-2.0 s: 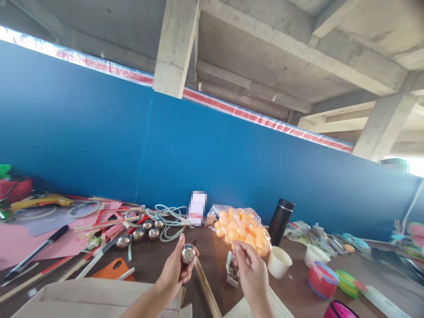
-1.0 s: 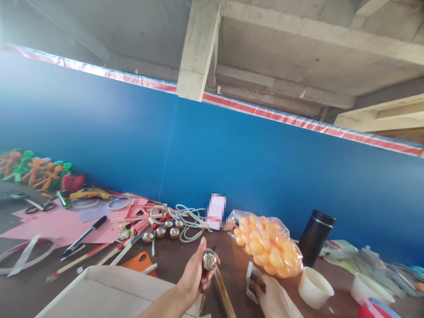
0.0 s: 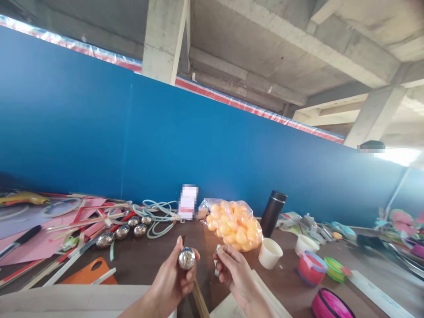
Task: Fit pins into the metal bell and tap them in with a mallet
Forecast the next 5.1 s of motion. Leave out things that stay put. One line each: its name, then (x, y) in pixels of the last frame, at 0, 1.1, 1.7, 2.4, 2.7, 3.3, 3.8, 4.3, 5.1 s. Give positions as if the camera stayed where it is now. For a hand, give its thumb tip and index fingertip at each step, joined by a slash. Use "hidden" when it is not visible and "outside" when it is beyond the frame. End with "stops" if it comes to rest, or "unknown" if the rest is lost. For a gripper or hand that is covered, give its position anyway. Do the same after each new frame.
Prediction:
shiny metal bell: (187, 259) (194, 264) stops
left hand: (181, 238)/(197, 258) (191, 246)/(200, 268) stops
right hand: (218, 248)/(218, 258) (204, 264)/(204, 268) (203, 263)/(205, 268) (204, 261)/(205, 269) (203, 261)/(205, 270) (204, 260)/(204, 271) (203, 261)/(205, 271) (200, 262)/(204, 272) (199, 262)/(204, 270)

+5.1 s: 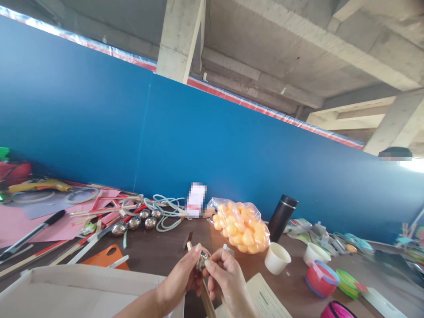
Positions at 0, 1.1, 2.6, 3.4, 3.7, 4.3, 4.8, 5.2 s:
shiny metal bell: (202, 261) (198, 255) (194, 248) (193, 246) (193, 246) (194, 248) (196, 252) (200, 255)
left hand: (200, 245)/(208, 262) (196, 241)/(202, 268) (191, 237)/(200, 244) (190, 236)/(198, 242) (191, 237)/(198, 241) (191, 237)/(199, 241) (193, 238)/(203, 244) (196, 241)/(206, 246)
right hand: (207, 257)/(211, 266) (207, 252)/(205, 262) (202, 270)/(195, 268) (200, 275)/(195, 275) (201, 275)/(195, 273) (205, 266)/(200, 264) (208, 254)/(209, 258) (210, 256)/(210, 259)

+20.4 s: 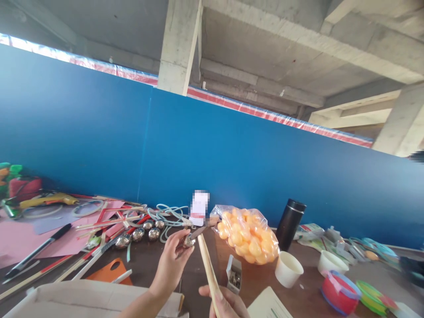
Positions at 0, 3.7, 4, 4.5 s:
left hand: (192, 246)/(189, 233) (189, 238)/(185, 227) stops

